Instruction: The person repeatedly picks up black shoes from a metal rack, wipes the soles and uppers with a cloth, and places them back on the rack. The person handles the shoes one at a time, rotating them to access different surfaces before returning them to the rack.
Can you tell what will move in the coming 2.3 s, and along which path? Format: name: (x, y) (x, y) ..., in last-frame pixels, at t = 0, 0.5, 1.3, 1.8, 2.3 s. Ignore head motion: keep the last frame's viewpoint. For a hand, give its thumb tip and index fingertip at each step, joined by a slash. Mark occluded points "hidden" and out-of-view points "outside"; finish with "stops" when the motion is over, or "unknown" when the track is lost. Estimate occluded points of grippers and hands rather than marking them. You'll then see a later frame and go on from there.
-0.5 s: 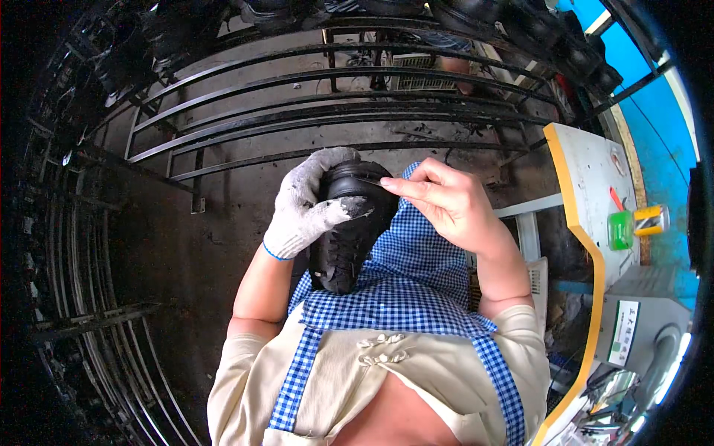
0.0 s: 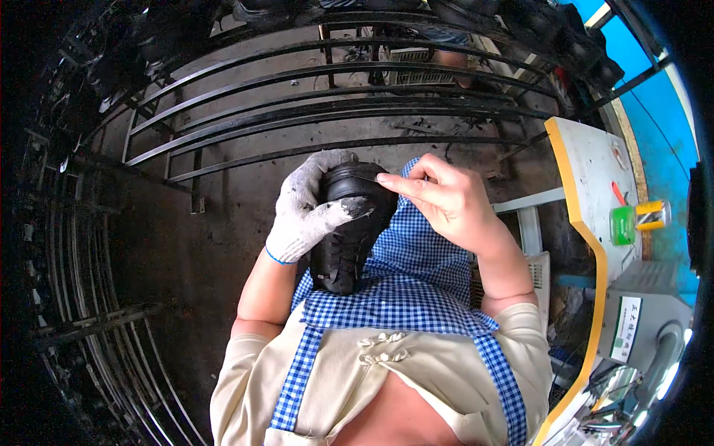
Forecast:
black leather shoe: (350, 227) (350, 228) (353, 247) (353, 243) (369, 231)
small trimming knife: (375, 180) (381, 180) (390, 228) (387, 219) (398, 207)
left hand: (364, 212)/(347, 160) (363, 213)/(347, 159) (386, 232)/(384, 193) (381, 223)/(384, 195) (393, 213)/(394, 191)
right hand: (409, 193)/(385, 178) (417, 190)/(394, 178) (413, 213)/(412, 205) (402, 218)/(398, 199) (409, 208)/(408, 196)

